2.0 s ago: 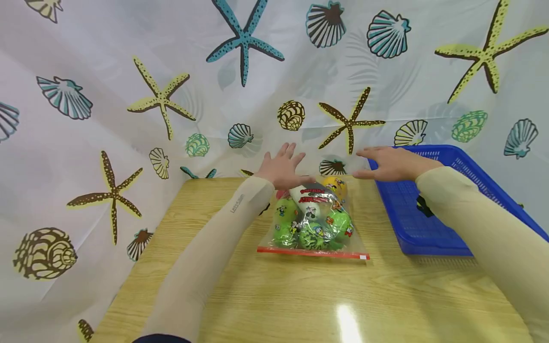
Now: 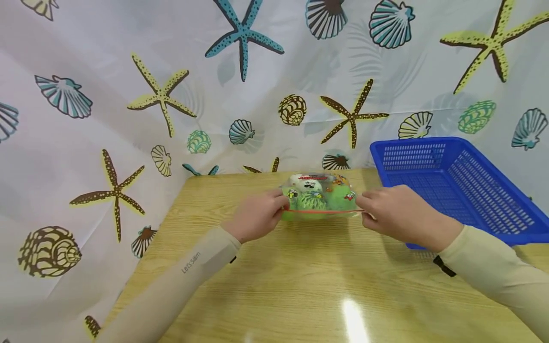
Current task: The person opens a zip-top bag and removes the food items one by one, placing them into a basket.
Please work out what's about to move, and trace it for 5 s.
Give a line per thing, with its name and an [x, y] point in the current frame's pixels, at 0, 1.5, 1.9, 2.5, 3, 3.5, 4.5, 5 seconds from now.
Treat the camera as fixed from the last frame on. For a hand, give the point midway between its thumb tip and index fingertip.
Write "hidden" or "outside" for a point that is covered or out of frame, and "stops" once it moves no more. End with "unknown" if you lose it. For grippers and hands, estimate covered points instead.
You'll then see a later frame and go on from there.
clear zip-top bag with red seal: [319, 197] [312, 189] [314, 189] [312, 184] [313, 183] [315, 182] stops
green toy artichoke with dark tip: [311, 200] hidden hidden [307, 175] [309, 173] [312, 176] [318, 179] [320, 179]
bumpy green toy fruit: [291, 199] [280, 161] [282, 161] [281, 164] [280, 166] [283, 167] [289, 169] [291, 170]
green toy custard apple: [341, 198] [335, 187] [336, 189] [336, 186] [337, 186] [342, 184] [347, 185] [348, 186]
light green toy pear: hidden hidden hidden [279, 192] [283, 192] [286, 194] [293, 192] [294, 193]
left hand: [285, 204] [348, 145] [353, 153] [309, 150] [268, 147] [267, 153] [300, 189] [301, 191]
right hand: [366, 210] [353, 155] [353, 158] [359, 155] [363, 152] [366, 149] [343, 152] [336, 152]

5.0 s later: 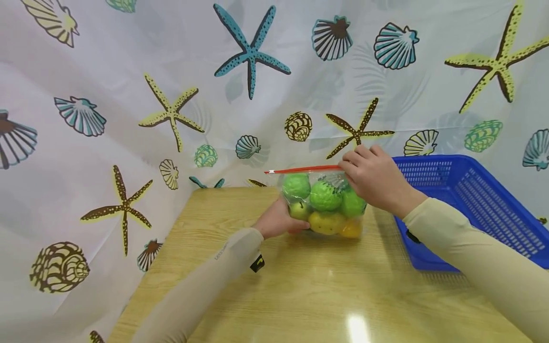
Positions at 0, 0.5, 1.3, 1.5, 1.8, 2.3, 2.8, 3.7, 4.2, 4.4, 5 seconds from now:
clear zip-top bag with red seal: [323, 201] [324, 200] [324, 205] [324, 204] [325, 207] [326, 208] [327, 204] [325, 205] [326, 210] stops
green toy artichoke with dark tip: [325, 195] [324, 195] [326, 199] [325, 199] [323, 199] [329, 190] [382, 151] [419, 218] stops
bumpy green toy fruit: [296, 186] [296, 186] [297, 191] [297, 191] [297, 191] [297, 191] [297, 191] [297, 191] [301, 194] [302, 193] [314, 187]
left hand: [307, 206] [306, 208] [307, 209] [305, 209] [305, 208] [309, 214] [312, 216] stops
right hand: [341, 169] [340, 173] [333, 184] [329, 189] [319, 196] [325, 187] [377, 151] [390, 171] [318, 190] [308, 190] [309, 189]

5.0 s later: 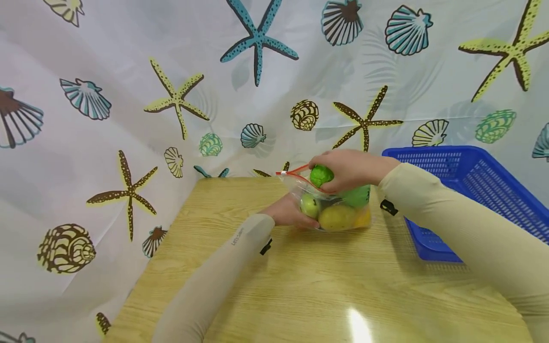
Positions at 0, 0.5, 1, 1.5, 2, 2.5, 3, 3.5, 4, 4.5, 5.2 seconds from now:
bumpy green toy fruit: [322, 175] [392, 153] [443, 209] [433, 236] stops
green toy custard apple: [357, 196] [357, 196] [357, 196] [357, 196] [357, 196] [351, 193] [348, 193] [346, 192] [348, 193] [349, 193] [345, 182]
right hand: [315, 178] [378, 157] [422, 205] [377, 169] [346, 178] [345, 185] [345, 189] [342, 190] [345, 193] [353, 192] [344, 180]

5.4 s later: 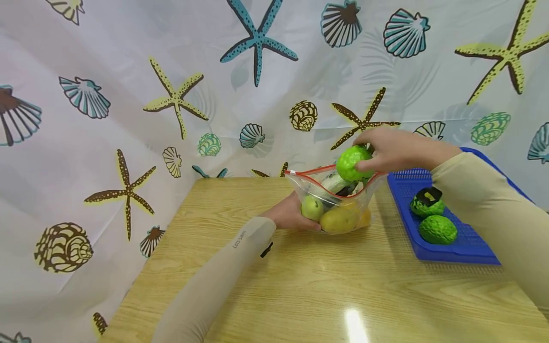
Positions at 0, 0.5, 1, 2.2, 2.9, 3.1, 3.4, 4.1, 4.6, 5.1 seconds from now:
green toy custard apple: [355, 164] [424, 179] [425, 205] stops
white toy radish with green leaves: [334, 183] [334, 183] [334, 183] [329, 186] [330, 179] [334, 169] [356, 153] [432, 177] [422, 190] [422, 190]
right hand: [352, 158] [416, 171] [405, 174] [334, 184] [332, 182] [340, 168] [367, 152] [438, 174] [413, 172] [334, 180]

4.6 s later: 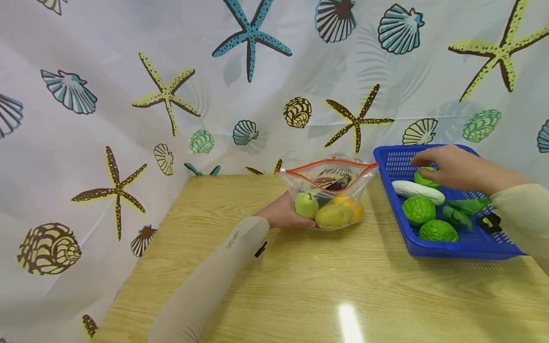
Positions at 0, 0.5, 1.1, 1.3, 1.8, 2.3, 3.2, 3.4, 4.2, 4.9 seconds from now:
clear zip-top bag with red seal: [329, 195] [327, 197] [326, 202] [326, 201] [326, 201] [326, 200] [326, 199] [325, 199] [323, 202] [325, 207]
light green toy pear: [306, 205] [306, 205] [306, 207] [307, 207] [320, 194] [356, 160] [425, 220] [435, 234] stops
left hand: [316, 203] [317, 204] [315, 209] [314, 208] [314, 215] [311, 214] [315, 218] [315, 218] [315, 223] [317, 219]
right hand: [407, 170] [328, 179] [312, 202] [311, 202] [325, 191] [358, 155] [412, 210] [406, 210] [325, 185] [331, 209]

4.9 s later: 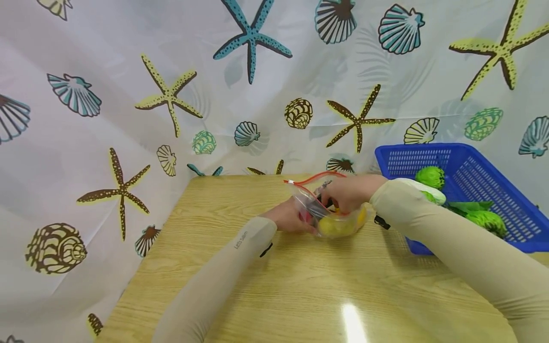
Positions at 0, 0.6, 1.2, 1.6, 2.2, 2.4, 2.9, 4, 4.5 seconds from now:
yellow toy mango: [336, 224] [333, 225] [337, 185] [392, 169] [444, 206] [446, 214] stops
dark purple toy eggplant: [329, 196] [329, 196] [329, 196] [329, 196] [329, 196] [329, 196] [329, 196] [323, 200] [326, 210]
left hand: [318, 219] [315, 213] [315, 222] [311, 228] [311, 228] [311, 228] [312, 228] [312, 226] [314, 223]
right hand: [332, 209] [337, 217] [334, 182] [387, 169] [432, 200] [425, 199] [367, 179] [338, 208] [327, 215]

